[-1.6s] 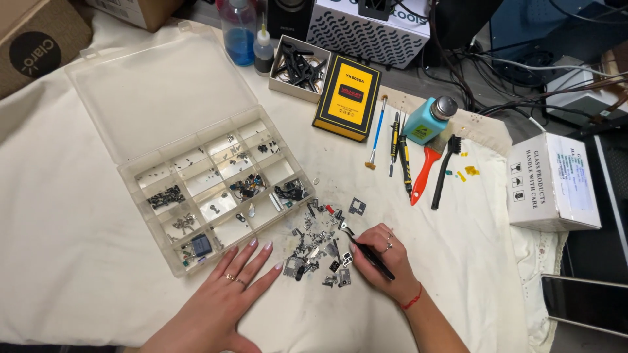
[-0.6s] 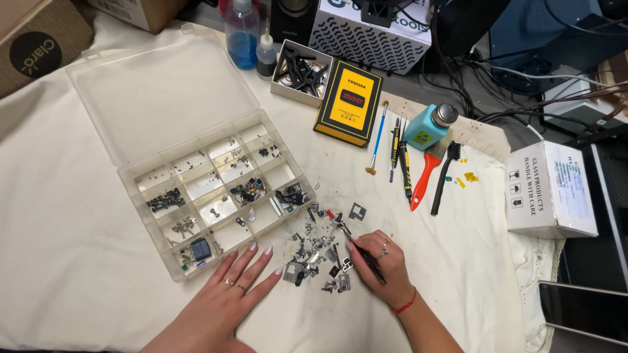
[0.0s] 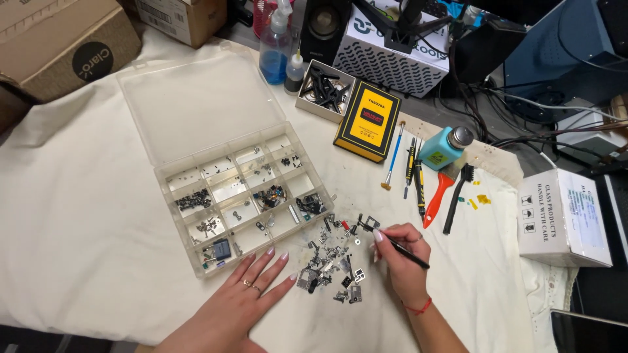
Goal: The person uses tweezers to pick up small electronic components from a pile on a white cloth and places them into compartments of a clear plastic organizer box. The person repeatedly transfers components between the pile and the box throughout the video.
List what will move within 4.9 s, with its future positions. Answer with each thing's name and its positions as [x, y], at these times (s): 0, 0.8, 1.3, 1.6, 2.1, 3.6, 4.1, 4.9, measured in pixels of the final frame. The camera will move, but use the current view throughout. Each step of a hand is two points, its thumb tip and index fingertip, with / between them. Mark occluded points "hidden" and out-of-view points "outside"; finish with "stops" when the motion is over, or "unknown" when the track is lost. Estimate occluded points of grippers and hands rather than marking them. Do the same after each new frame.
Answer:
black tweezers: [398, 248] [323, 178] [318, 180] [321, 178] [387, 173] [394, 247] [368, 258] [373, 266]
small black bent component: [363, 224] [291, 177] [288, 182] [290, 181] hidden hidden hidden hidden
left hand: outside/[294, 280] [284, 300]/[293, 278] [289, 301]/[297, 273] [289, 302]/[297, 272] [288, 308]/[294, 267] [295, 313]/[300, 264] stops
right hand: [378, 236]/[382, 239] [302, 179]/[302, 181] [296, 179]/[300, 178] [297, 177]/[302, 177] [365, 168]/[368, 165] [375, 243]/[375, 237] [349, 260]/[351, 251] [354, 270]/[355, 267]

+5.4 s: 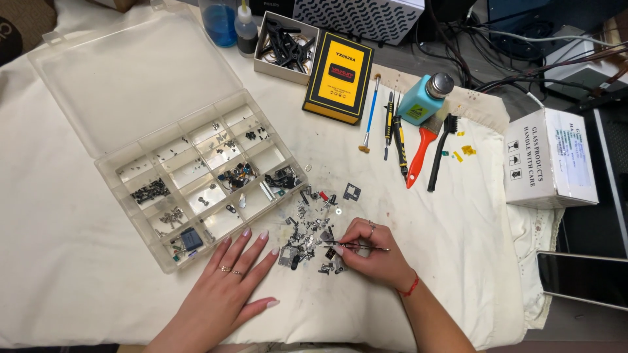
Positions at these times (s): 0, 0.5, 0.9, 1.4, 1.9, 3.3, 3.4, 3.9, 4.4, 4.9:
black tweezers: [356, 246] [361, 250] [360, 260] [344, 256] hidden [306, 218] [288, 201] [232, 144] [254, 116] [237, 121]
tiny metal ring component: hidden hidden hidden hidden hidden [254, 235] [237, 216] [182, 150] [205, 120] [195, 124]
left hand: [278, 302]/[277, 254] [277, 301]/[276, 254] [276, 301]/[275, 254] [277, 302]/[275, 253] [278, 301]/[276, 253] [276, 309]/[274, 258] [275, 309]/[273, 260] [269, 288]/[273, 260] [262, 278]/[269, 256] [262, 277]/[269, 256]
right hand: [338, 249]/[344, 247] [341, 253]/[345, 249] [338, 260]/[340, 255] [327, 257]/[328, 254] [325, 247]/[323, 242] [283, 232]/[284, 224] [266, 215]/[265, 205] [211, 156]/[213, 147] [231, 126]/[235, 117] [219, 128]/[220, 122]

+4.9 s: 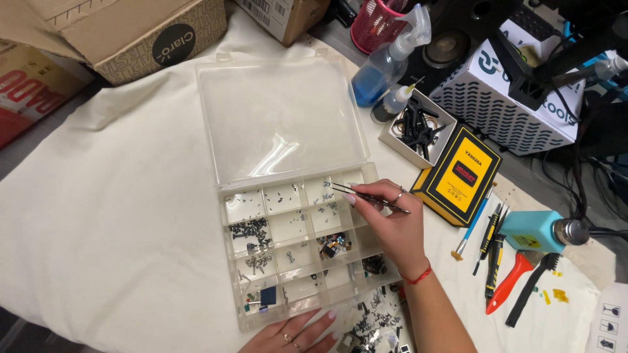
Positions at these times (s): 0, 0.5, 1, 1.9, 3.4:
black tweezers: [371, 198] [369, 196] [377, 194] [468, 330] [449, 319]
left hand: [321, 351]/[337, 333] [320, 348]/[336, 333] outside/[335, 333] outside/[339, 330] outside/[358, 342]
right hand: [350, 198]/[352, 191] [349, 196]/[350, 187] [355, 192]/[356, 184] [446, 320]/[446, 313] [427, 313]/[431, 304]

